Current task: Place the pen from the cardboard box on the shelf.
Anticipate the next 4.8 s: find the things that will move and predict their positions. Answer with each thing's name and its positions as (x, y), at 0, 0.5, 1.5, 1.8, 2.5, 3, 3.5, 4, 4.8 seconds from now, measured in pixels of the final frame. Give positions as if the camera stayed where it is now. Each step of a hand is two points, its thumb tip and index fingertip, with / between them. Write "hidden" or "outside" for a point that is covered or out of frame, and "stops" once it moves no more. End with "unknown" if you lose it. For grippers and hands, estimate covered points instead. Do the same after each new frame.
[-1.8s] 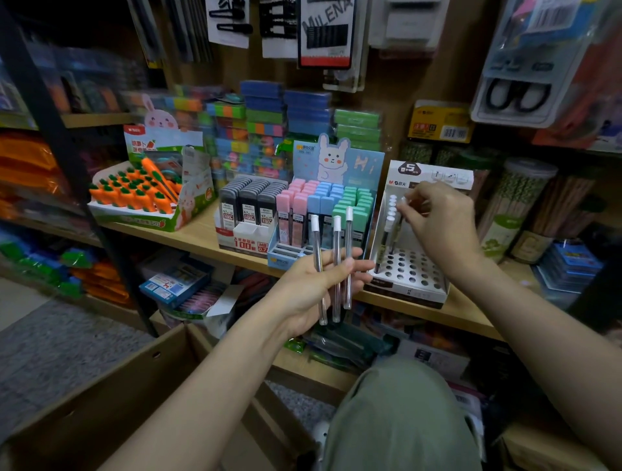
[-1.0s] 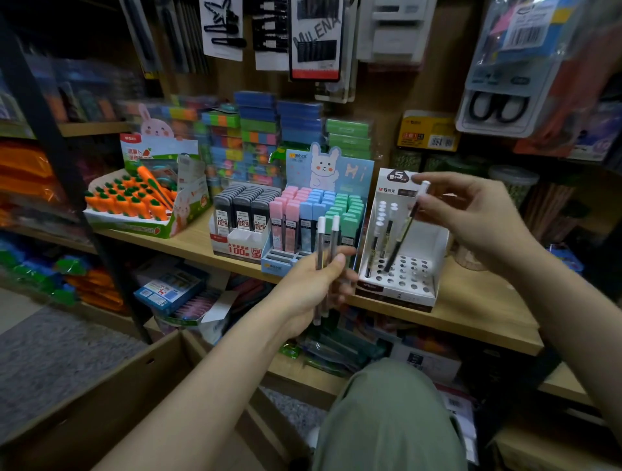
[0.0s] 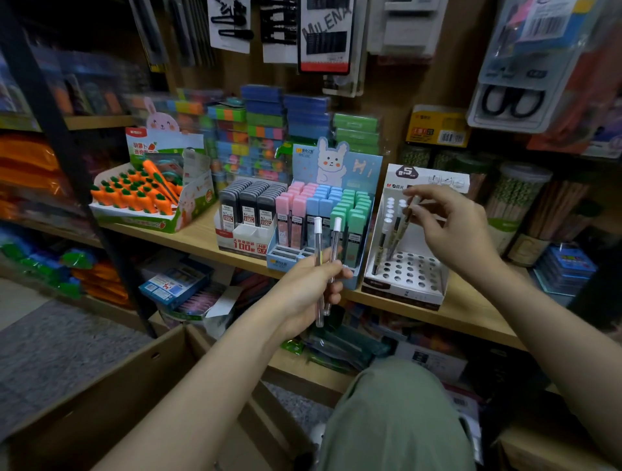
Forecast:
clear pen with white cap: (332, 264) (344, 257) (406, 229) (400, 232) hidden hidden hidden hidden hidden
clear pen with white cap: (319, 272) (322, 271) (327, 282) (329, 273) (380, 262) (411, 233) (391, 243) (381, 250) hidden
left hand: (341, 261)/(348, 251) (348, 258)/(359, 253) (338, 255)/(351, 253) (334, 261)/(350, 251) (381, 269)/(393, 255) (377, 308)/(380, 273) (370, 307)/(376, 272) (336, 314)/(343, 290) outside
right hand: (413, 205)/(403, 190) (399, 214)/(399, 201) (415, 207)/(418, 192) (406, 210)/(408, 194) (385, 236)/(384, 203) (422, 210)/(426, 190) (394, 226)/(397, 202) (382, 234)/(385, 220) outside

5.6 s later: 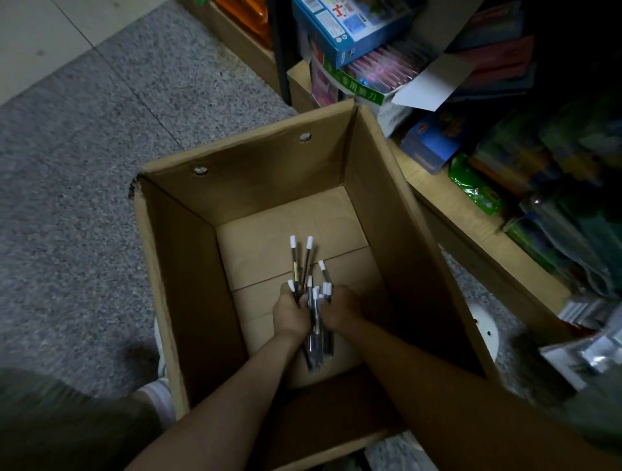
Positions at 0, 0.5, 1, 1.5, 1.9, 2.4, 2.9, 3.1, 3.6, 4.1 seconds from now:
clear pen with white cap: (295, 267) (291, 249) outside hidden hidden hidden hidden hidden hidden hidden
clear pen with white cap: hidden (301, 307) (480, 361) hidden outside outside hidden hidden hidden hidden
clear pen with white cap: hidden (296, 314) (471, 359) hidden outside outside hidden hidden outside hidden
clear pen with white cap: hidden (372, 280) outside hidden hidden hidden hidden hidden hidden hidden
clear pen with white cap: (329, 286) (368, 252) hidden hidden hidden hidden hidden hidden hidden hidden
clear pen with white cap: hidden (366, 280) outside hidden hidden hidden hidden hidden hidden hidden
left hand: (304, 295)/(303, 290) (298, 265)/(307, 276) outside unknown
right hand: (319, 294)/(323, 295) (363, 249)/(363, 250) unknown

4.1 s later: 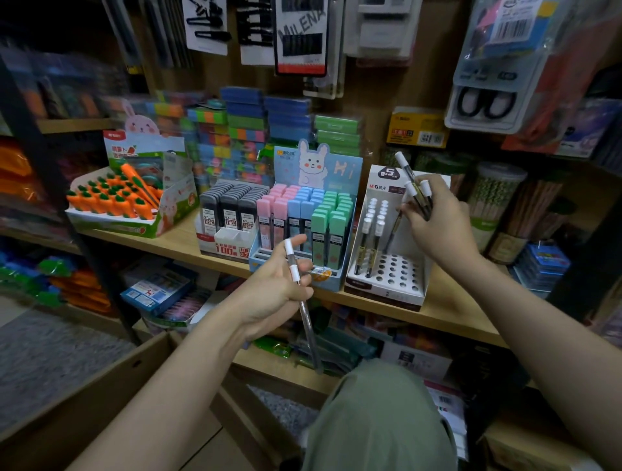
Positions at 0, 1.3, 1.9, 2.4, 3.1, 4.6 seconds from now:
clear pen with white cap: (298, 282) (376, 248) (405, 223) (395, 226) hidden hidden
clear pen with white cap: (307, 320) (366, 299) (319, 290) (307, 283) (345, 262) (393, 234)
clear pen with white cap: (434, 218) (449, 215) (467, 208) (446, 206) (440, 240) (440, 223)
clear pen with white cap: (419, 192) (409, 178) (448, 176) (424, 178) (405, 198) (418, 198)
clear pen with white cap: (428, 218) (435, 215) (455, 208) (436, 206) (423, 228) (430, 224)
left hand: (309, 298)/(313, 238) (381, 261)/(377, 219) (325, 259)/(325, 232) (318, 257)/(323, 235) (346, 254)/(370, 260) (368, 272)/(347, 267)
right hand: (402, 203)/(408, 194) (376, 213)/(377, 198) (417, 190)/(425, 196) (401, 194)/(412, 192) (376, 218)/(375, 212) (399, 208)/(412, 222)

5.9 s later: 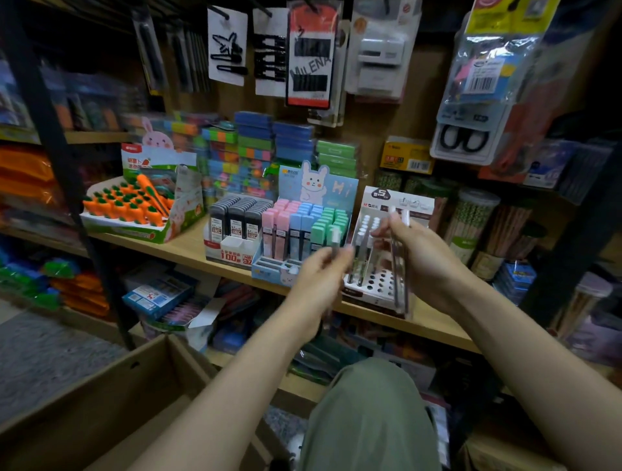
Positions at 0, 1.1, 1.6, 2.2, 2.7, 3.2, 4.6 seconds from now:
clear pen with white cap: (405, 260) (394, 249) (389, 249) (378, 255) hidden hidden hidden
clear pen with white cap: (396, 258) (336, 265) (340, 270) (345, 263) (386, 249) (387, 252) hidden
clear pen with white cap: (331, 272) (327, 286) (328, 294) (322, 291) (334, 280) (325, 284) (398, 250)
left hand: (350, 246)/(356, 255) (338, 278)/(349, 274) (343, 285)/(348, 290) (348, 285)/(344, 279) (354, 271)/(356, 261) (331, 275)/(344, 265) (351, 307)/(353, 283)
right hand: (388, 212)/(374, 233) (390, 229)/(394, 252) (383, 233)/(399, 219) (390, 232)/(391, 209) (394, 226)/(399, 210) (399, 229)/(403, 217) (404, 230)/(416, 214)

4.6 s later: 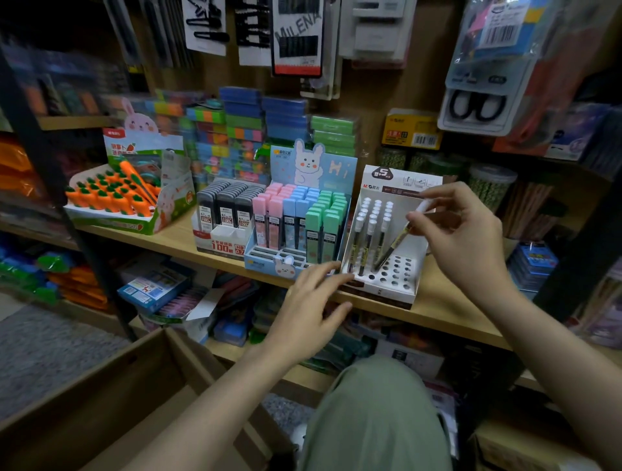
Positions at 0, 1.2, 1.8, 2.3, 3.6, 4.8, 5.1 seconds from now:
clear pen with white cap: (401, 236) (378, 250) hidden hidden hidden hidden hidden
clear pen with white cap: hidden hidden outside outside (171, 401) (404, 226) (394, 225)
clear pen with white cap: hidden hidden outside outside (163, 399) (340, 237) (348, 240)
clear pen with white cap: hidden hidden outside outside (152, 433) (351, 266) (348, 278)
clear pen with white cap: hidden hidden outside outside (149, 426) (344, 267) (340, 278)
left hand: (350, 299)/(353, 273) (351, 306)/(357, 271) outside/(136, 463) outside (169, 406)/(174, 396) (352, 237)/(359, 223) (356, 245)/(363, 240)
right hand: (409, 214)/(422, 195) (383, 242)/(384, 217) (191, 412)/(186, 416) outside/(216, 470) (175, 388)/(181, 383) (411, 209)/(416, 195) (401, 198)/(402, 192)

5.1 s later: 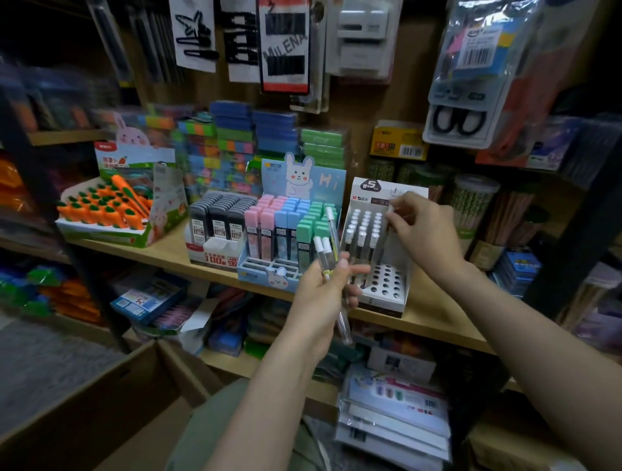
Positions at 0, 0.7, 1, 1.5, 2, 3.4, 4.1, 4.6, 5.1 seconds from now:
clear pen with white cap: (337, 253) (356, 254) (370, 251) (387, 235) (385, 242) hidden hidden hidden hidden
clear pen with white cap: (338, 289) (345, 286) (353, 285) (316, 276) (328, 284) (384, 249) (378, 250) hidden hidden
clear pen with white cap: (330, 289) (336, 286) (346, 285) (313, 278) (325, 286) (307, 276) (329, 275) (360, 261) (385, 249)
left hand: (345, 258)/(352, 252) (357, 267)/(370, 263) (369, 266)/(377, 266) (318, 256)/(319, 252) (335, 271)/(337, 273) (316, 278)/(317, 262) (336, 277)/(341, 268) (365, 282)/(351, 267) (354, 286)/(331, 258)
right hand: (388, 209)/(389, 204) (373, 220)/(371, 198) (374, 226)/(373, 213) (396, 210)/(393, 195) (394, 217)/(392, 203) (397, 225)/(399, 217) (388, 231)/(395, 214) (364, 245)/(363, 224) (393, 228)/(392, 216)

